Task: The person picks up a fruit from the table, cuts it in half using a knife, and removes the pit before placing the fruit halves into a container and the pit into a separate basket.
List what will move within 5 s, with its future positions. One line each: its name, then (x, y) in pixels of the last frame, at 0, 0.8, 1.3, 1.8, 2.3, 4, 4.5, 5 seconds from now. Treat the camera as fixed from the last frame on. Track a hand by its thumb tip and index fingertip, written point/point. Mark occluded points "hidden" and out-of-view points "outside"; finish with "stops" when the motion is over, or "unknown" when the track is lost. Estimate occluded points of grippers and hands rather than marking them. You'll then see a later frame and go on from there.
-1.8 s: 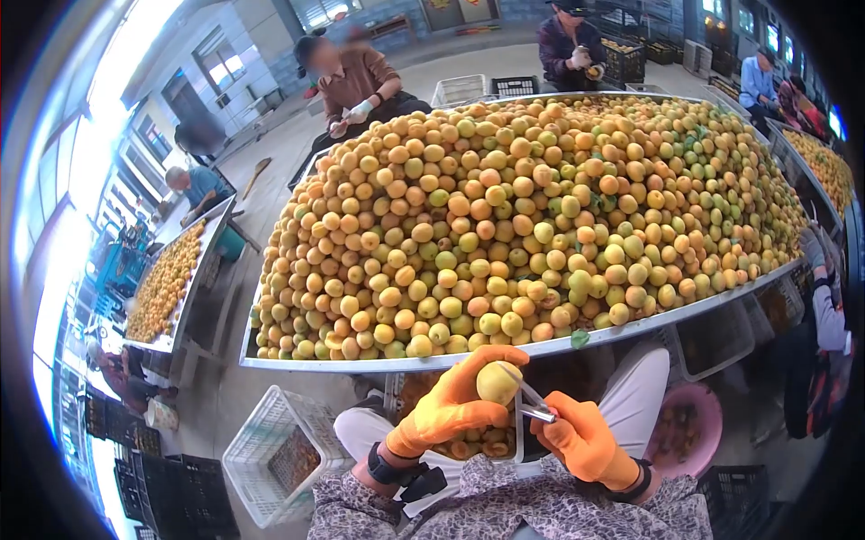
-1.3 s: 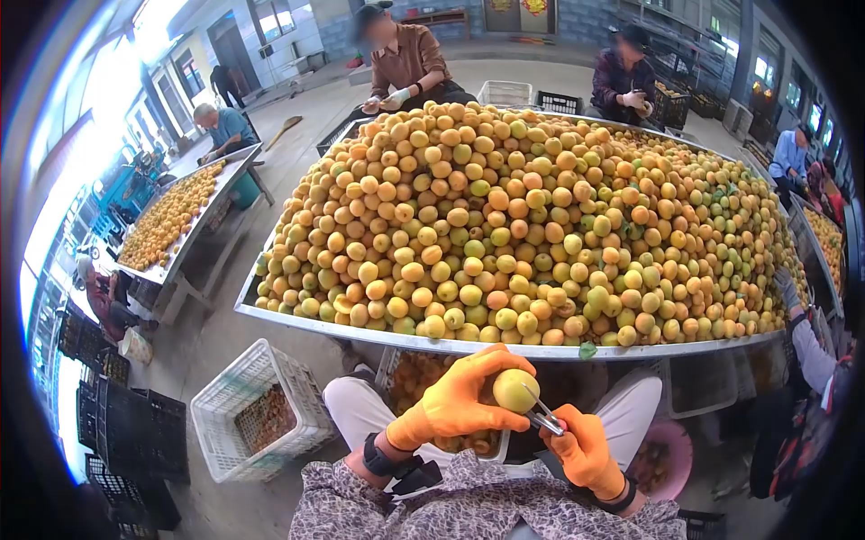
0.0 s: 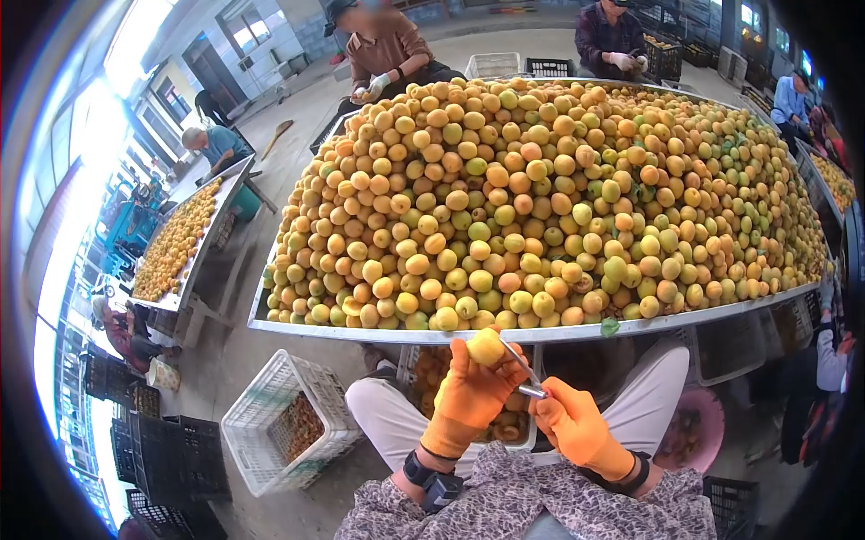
curved knife with red handle: (532, 387) (537, 411) (545, 429) (556, 433) (558, 439) hidden hidden (498, 399)
yellow-green apricot: (487, 347) (502, 388) (508, 415) (513, 424) (514, 424) hidden hidden (491, 408)
left hand: (448, 343)/(494, 327) (471, 401)/(523, 360) (508, 464)/(530, 382) (517, 469)/(538, 388) (528, 459)/(540, 406) unknown
right hand: (536, 401)/(538, 412) (531, 427)/(527, 416) (534, 439)/(527, 418) (545, 444)/(538, 428) (545, 450)/(535, 421) unknown

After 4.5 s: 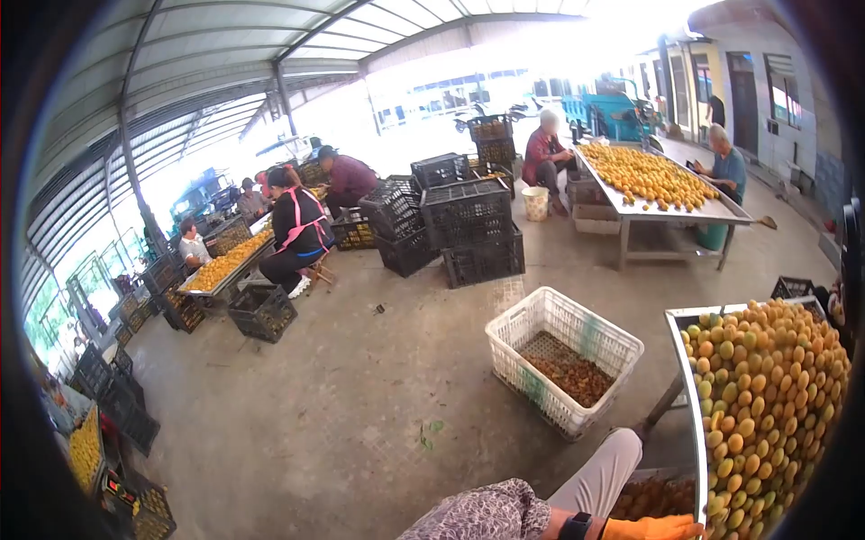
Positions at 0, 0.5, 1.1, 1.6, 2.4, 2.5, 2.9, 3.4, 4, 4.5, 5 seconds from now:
yellow-green apricot: hidden outside hidden outside outside outside outside outside (706, 536) outside outside
left hand: (696, 526)/(695, 535) outside unknown
right hand: outside/(700, 531) outside unknown

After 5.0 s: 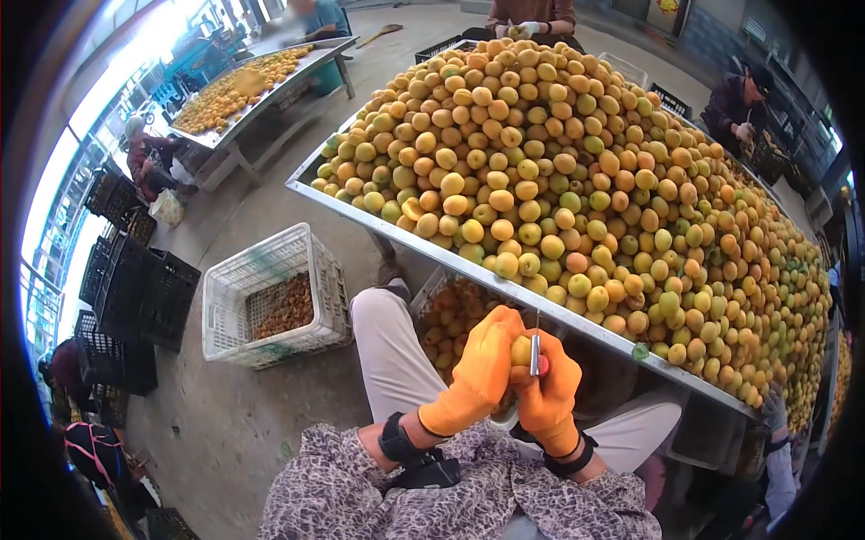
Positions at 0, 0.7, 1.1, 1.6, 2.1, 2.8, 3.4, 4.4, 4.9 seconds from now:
curved knife with red handle: (535, 355) (588, 334) (506, 347) (507, 313) (440, 321) (693, 404) (678, 393) (586, 362) (589, 342)
yellow-green apricot: (522, 352) (478, 344) (481, 346) (433, 341) (388, 335) (547, 392) (551, 407) (528, 427) (525, 415)
left hand: (537, 360)/(519, 340) (485, 317)/(504, 326) (468, 306)/(497, 329) (454, 322)/(467, 337) (367, 309)/(403, 321) (557, 334)/(571, 387) (555, 342)/(566, 397) (548, 387)/(548, 406) (532, 372)/(540, 389)
right hand: (511, 363)/(523, 335) (575, 343)/(551, 319) (476, 364)/(486, 320) (500, 329)/(494, 329) (451, 333)/(443, 340) (691, 395)/(641, 415) (668, 378)/(631, 412) (555, 372)/(570, 398) (565, 335)/(572, 378)

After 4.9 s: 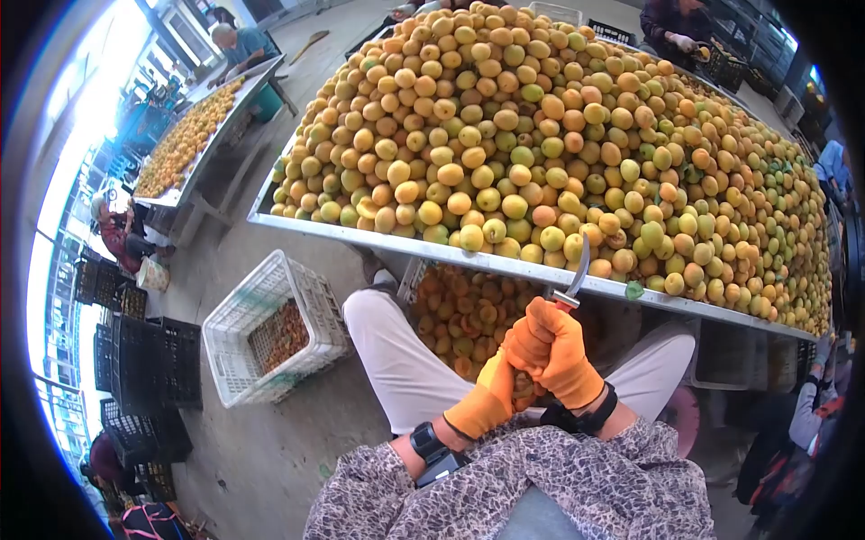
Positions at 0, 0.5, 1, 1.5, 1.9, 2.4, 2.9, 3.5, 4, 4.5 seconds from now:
curved knife with red handle: (565, 298) (569, 312) (574, 279) (570, 290) (556, 307) (631, 326) (688, 341) (691, 290) (818, 264) (655, 220)
yellow-green apricot: (523, 386) (520, 384) (515, 360) (498, 322) hidden hidden hidden hidden hidden hidden
orange-yellow apricot: hidden hidden hidden hidden hidden hidden hidden hidden (553, 97) (551, 124)
left hand: (519, 340)/(532, 356) (525, 337)/(536, 375) (504, 297)/(521, 321) (478, 280)/(507, 318) (547, 300)/(544, 299) unknown
right hand: (537, 298)/(556, 339) (526, 324)/(557, 355) (552, 264)/(556, 304) (547, 297)/(539, 316) (545, 315)/(529, 314) unknown

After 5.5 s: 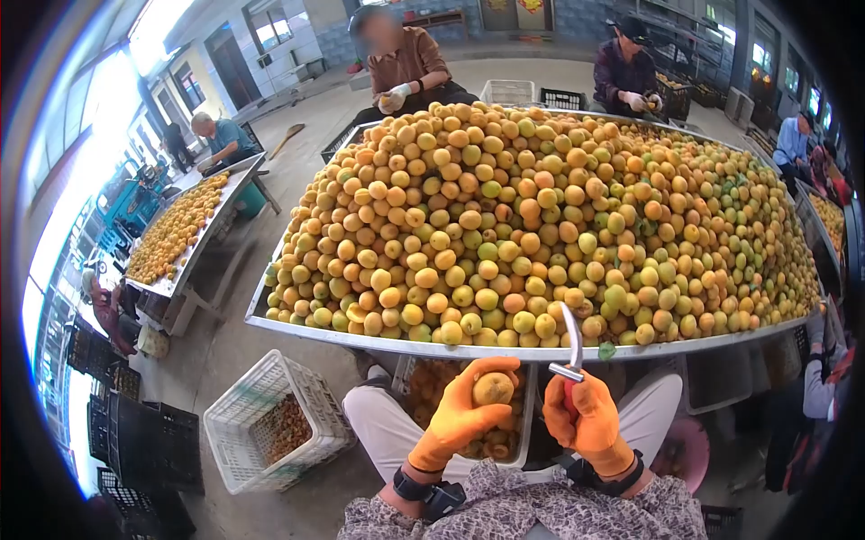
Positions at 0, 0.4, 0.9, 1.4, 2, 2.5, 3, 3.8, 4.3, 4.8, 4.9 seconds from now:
curved knife with red handle: (569, 371) (558, 385) (545, 416) (529, 415) (534, 396) (519, 411) (519, 419) (541, 437) (540, 427) (556, 444) (556, 442)
orange-yellow apricot: (493, 390) (511, 407) (520, 417) (512, 417) (474, 385) (492, 384) (496, 393) (517, 430) (522, 424) stops
left hand: (507, 408)/(512, 362) (526, 425)/(530, 383) (531, 428)/(538, 396) (528, 425)/(525, 401) (473, 385)/(477, 358) (454, 368)/(504, 362) (462, 377)/(504, 372) (545, 465)/(537, 411) (550, 454)/(540, 405) (542, 451)/(550, 397) (545, 452)/(550, 398)
right hand: (587, 380)/(555, 402) (580, 389)/(553, 421) (558, 419)/(553, 447) (533, 423)/(533, 435) (548, 400)/(539, 429) (527, 417)/(514, 435) (519, 427)/(511, 431) (537, 448)/(514, 437) (538, 446)/(507, 434) (548, 450)/(518, 440) (551, 447)/(520, 438)

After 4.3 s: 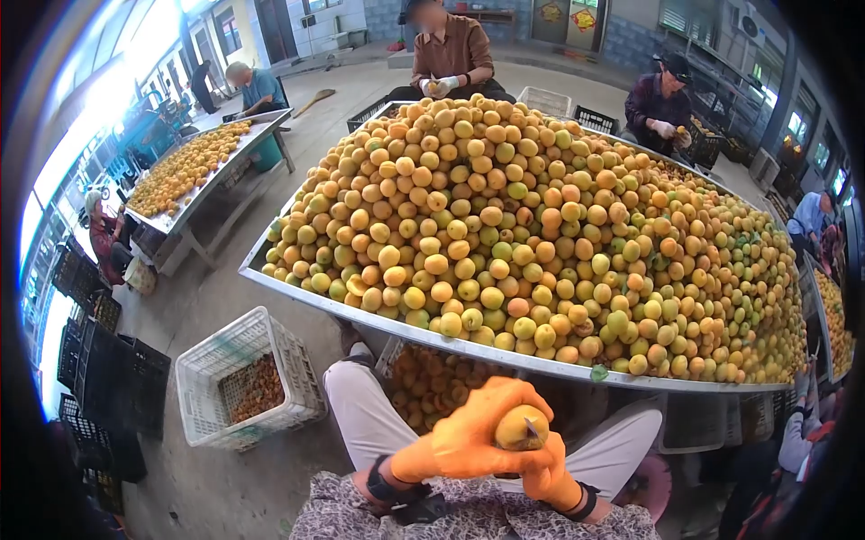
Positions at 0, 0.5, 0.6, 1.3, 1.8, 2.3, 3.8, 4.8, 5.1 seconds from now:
curved knife with red handle: (535, 435) (547, 455) (549, 452) (536, 411) (537, 403) (540, 375) (546, 401) (642, 395) (651, 393)
orange-yellow apricot: (522, 429) (524, 425) (524, 427) (516, 418) (525, 402) (514, 400) (503, 421) hidden hidden
left hand: (546, 463)/(543, 413) (542, 459)/(556, 406) (545, 461)/(555, 407) (508, 401)/(525, 397) (513, 385)/(526, 373) (498, 405)/(499, 387) (515, 446)/(519, 389) (503, 346)/(512, 325) (553, 250)/(553, 227)
right hand: (532, 454)/(499, 437) (540, 459)/(508, 445) (545, 457)/(511, 443) (505, 448)/(518, 392) (513, 419)/(521, 387) (523, 394)/(507, 401) (518, 424)/(526, 412) (626, 412)/(627, 394) (638, 405)/(635, 395)

